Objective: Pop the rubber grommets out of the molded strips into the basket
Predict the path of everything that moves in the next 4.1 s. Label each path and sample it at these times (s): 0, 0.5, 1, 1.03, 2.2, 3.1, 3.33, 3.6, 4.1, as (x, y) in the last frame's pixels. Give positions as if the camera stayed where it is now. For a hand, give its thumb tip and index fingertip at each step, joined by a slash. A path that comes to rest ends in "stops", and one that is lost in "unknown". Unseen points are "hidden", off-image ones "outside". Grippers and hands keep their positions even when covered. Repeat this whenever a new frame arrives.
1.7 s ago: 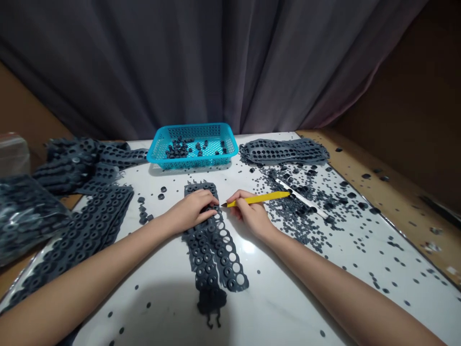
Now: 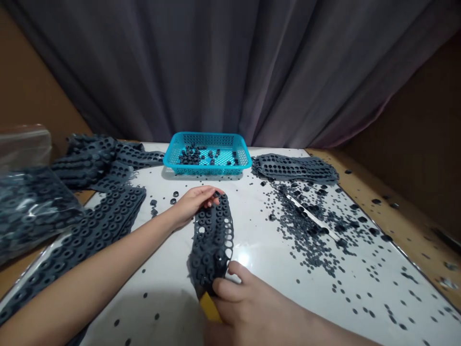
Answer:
black molded rubber grommet strip: (212, 244) (213, 246) (217, 256) (217, 256) (217, 270) (219, 263) stops
yellow craft knife: (210, 309) (209, 307) (221, 297) (219, 299) (263, 210) (261, 205) (265, 202) (259, 202) (258, 202)
left hand: (217, 189)/(223, 194) (214, 188)/(220, 187) (186, 142)/(190, 136) (183, 137)/(187, 131) (223, 215)/(229, 213) (226, 203)/(226, 207) (227, 204)/(226, 203) (227, 211)/(230, 208) (227, 200)/(226, 204)
right hand: (208, 329)/(213, 336) (205, 337)/(214, 331) outside outside (243, 212)/(241, 213) (241, 210)/(242, 214) (244, 203)/(243, 205) (240, 205)/(241, 209) (239, 205)/(242, 209)

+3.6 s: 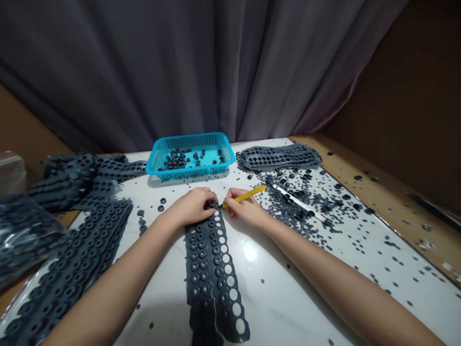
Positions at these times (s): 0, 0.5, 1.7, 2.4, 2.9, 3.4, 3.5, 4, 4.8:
black molded rubber grommet strip: (210, 262) (211, 261) (210, 258) (211, 256) (210, 259) (210, 255) (212, 238) stops
yellow craft knife: (244, 196) (243, 196) (243, 192) (246, 189) (242, 190) (241, 191) (240, 190) (246, 183) (237, 180)
left hand: (215, 209)/(219, 206) (214, 199)/(215, 203) (216, 200)/(218, 200) (216, 189)/(218, 189) (214, 192)/(216, 193) (211, 185)/(213, 189) (208, 182)/(209, 185) (213, 187)/(215, 187) (209, 185)/(211, 190)
right hand: (226, 202)/(228, 205) (226, 202)/(228, 206) (226, 196)/(227, 199) (226, 190)/(227, 192) (224, 191)/(226, 193) (224, 191)/(226, 194) (224, 191)/(226, 194) (225, 182)/(227, 184) (221, 185)/(224, 187)

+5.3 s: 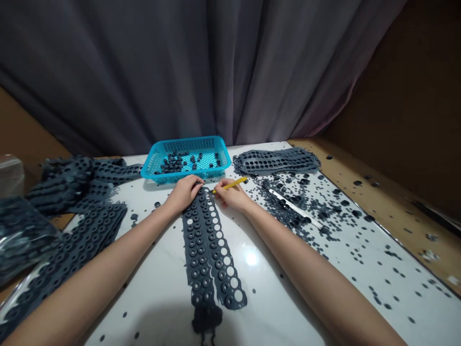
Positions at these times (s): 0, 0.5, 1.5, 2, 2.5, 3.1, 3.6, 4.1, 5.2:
black molded rubber grommet strip: (207, 246) (207, 273) stops
yellow craft knife: (231, 185) (246, 178) (255, 254) (294, 190) (281, 203) (275, 286) (237, 262) (247, 235) (239, 261)
turquoise plastic basket: (186, 160) (183, 160) (191, 192) (221, 133) (217, 160) (190, 224) (187, 227) stops
small black rubber grommet: hidden (205, 176) (190, 233) hidden hidden (168, 237) (191, 231) (194, 223) (183, 227)
small black rubber grommet: hidden (206, 186) (172, 275) hidden hidden (148, 252) (169, 248) (169, 236) (176, 231)
left hand: (201, 184)/(203, 185) (204, 170)/(214, 170) (200, 212)/(201, 270) (278, 203)/(280, 211) (279, 214)/(279, 229) (150, 214)/(181, 205) (163, 247)/(198, 213) (169, 230)/(193, 213) (174, 231)/(176, 225)
right hand: (214, 189)/(217, 191) (226, 163)/(224, 166) (236, 212)/(235, 221) (273, 160)/(277, 160) (262, 176)/(259, 177) (236, 264)/(236, 260) (190, 236)/(207, 228) (194, 223)/(217, 214) (182, 233)/(214, 218)

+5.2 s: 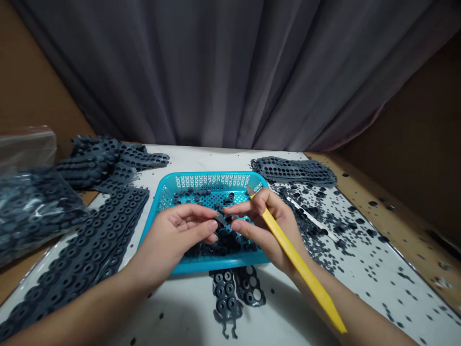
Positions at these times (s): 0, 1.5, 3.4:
yellow craft knife: (294, 257) (299, 224) (296, 207)
turquoise plastic basket: (215, 221) (221, 221) (217, 240)
left hand: (219, 222)/(216, 216) (186, 209)/(192, 204) (155, 163)/(172, 167)
right hand: (231, 224)/(260, 215) (254, 190)/(271, 191) (259, 197)/(281, 193)

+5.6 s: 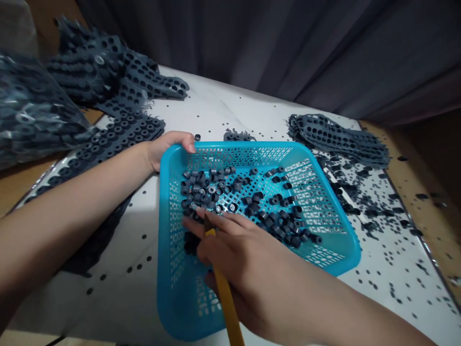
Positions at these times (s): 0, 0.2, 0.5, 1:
yellow craft knife: (226, 298) (253, 282) (224, 283) (223, 277)
right hand: (221, 269)/(204, 259) (234, 252)/(225, 239) (208, 263)/(203, 246) (208, 260)/(203, 238)

